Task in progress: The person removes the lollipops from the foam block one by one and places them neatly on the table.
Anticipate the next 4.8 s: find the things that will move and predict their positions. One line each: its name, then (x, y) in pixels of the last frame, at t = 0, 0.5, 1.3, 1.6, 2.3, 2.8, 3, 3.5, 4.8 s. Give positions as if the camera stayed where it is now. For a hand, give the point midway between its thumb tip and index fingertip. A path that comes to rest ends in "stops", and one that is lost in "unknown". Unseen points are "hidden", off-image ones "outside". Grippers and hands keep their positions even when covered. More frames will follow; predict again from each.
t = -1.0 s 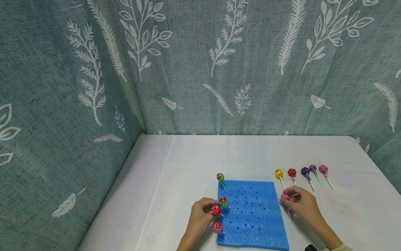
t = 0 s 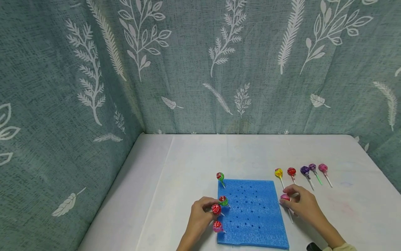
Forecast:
right hand: (275, 195) (276, 191) (263, 184) (255, 183) (239, 180) (227, 178) (224, 178) (215, 175) (214, 178)

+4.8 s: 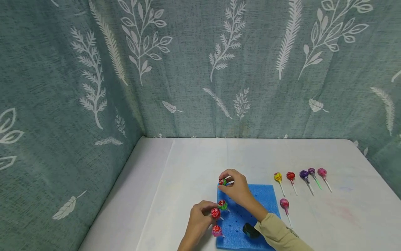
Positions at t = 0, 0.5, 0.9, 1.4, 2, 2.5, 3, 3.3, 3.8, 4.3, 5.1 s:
green lollipop: (224, 182) (227, 183) (229, 180) (233, 178) (242, 178) (252, 179) (264, 180) (270, 180) (277, 182) (285, 184) (295, 191)
right hand: (214, 181) (217, 182) (219, 178) (224, 177) (233, 177) (243, 177) (254, 178) (259, 177) (267, 179) (275, 181) (282, 186)

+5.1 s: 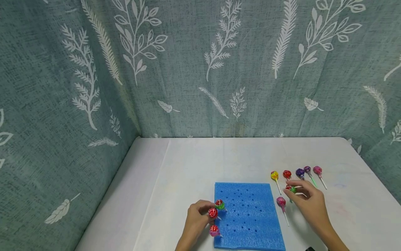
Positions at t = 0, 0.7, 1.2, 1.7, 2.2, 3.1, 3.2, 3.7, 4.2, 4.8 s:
green lollipop: (291, 189) (295, 195) (298, 198) (298, 199) (298, 201) (297, 201) (297, 201) (297, 202) (296, 207) (296, 207)
right hand: (279, 184) (283, 190) (285, 193) (286, 195) (287, 199) (286, 199) (286, 199) (285, 198) (282, 190) (264, 189)

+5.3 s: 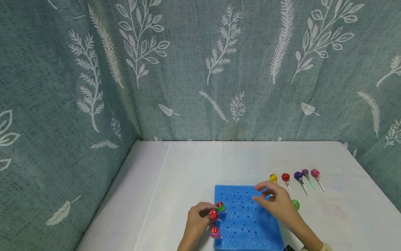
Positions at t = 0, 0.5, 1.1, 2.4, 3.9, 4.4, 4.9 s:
green lollipop: (221, 207) (221, 207) (221, 207) (220, 207) (243, 191) (258, 188) (269, 186)
right hand: (248, 192) (235, 194) (216, 201) (211, 207) (234, 190) (251, 185) (261, 184)

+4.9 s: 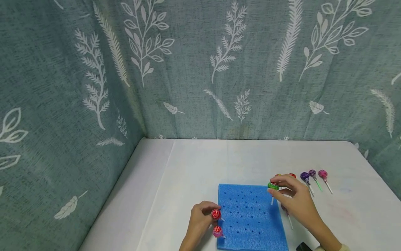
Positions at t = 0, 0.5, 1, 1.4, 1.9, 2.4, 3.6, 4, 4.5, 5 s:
green lollipop: (273, 187) (285, 186) (296, 186) (305, 186) (310, 185) (315, 187) (317, 196) (316, 199) (317, 203) (319, 203)
right hand: (265, 184) (276, 183) (285, 183) (295, 182) (300, 181) (305, 182) (305, 190) (304, 195) (305, 201) (304, 200)

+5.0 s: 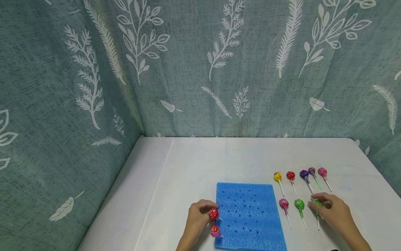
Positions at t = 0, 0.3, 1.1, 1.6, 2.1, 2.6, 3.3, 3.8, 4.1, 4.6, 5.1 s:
red lollipop: (214, 214) (214, 214) (214, 214) (214, 214) (214, 214) (214, 214) (214, 214) (218, 209) (243, 192) (299, 187) (324, 193)
right hand: (303, 199) (303, 201) (304, 197) (292, 194) (276, 195) (258, 198) (213, 210) (210, 209) (235, 192) (288, 185) (311, 189)

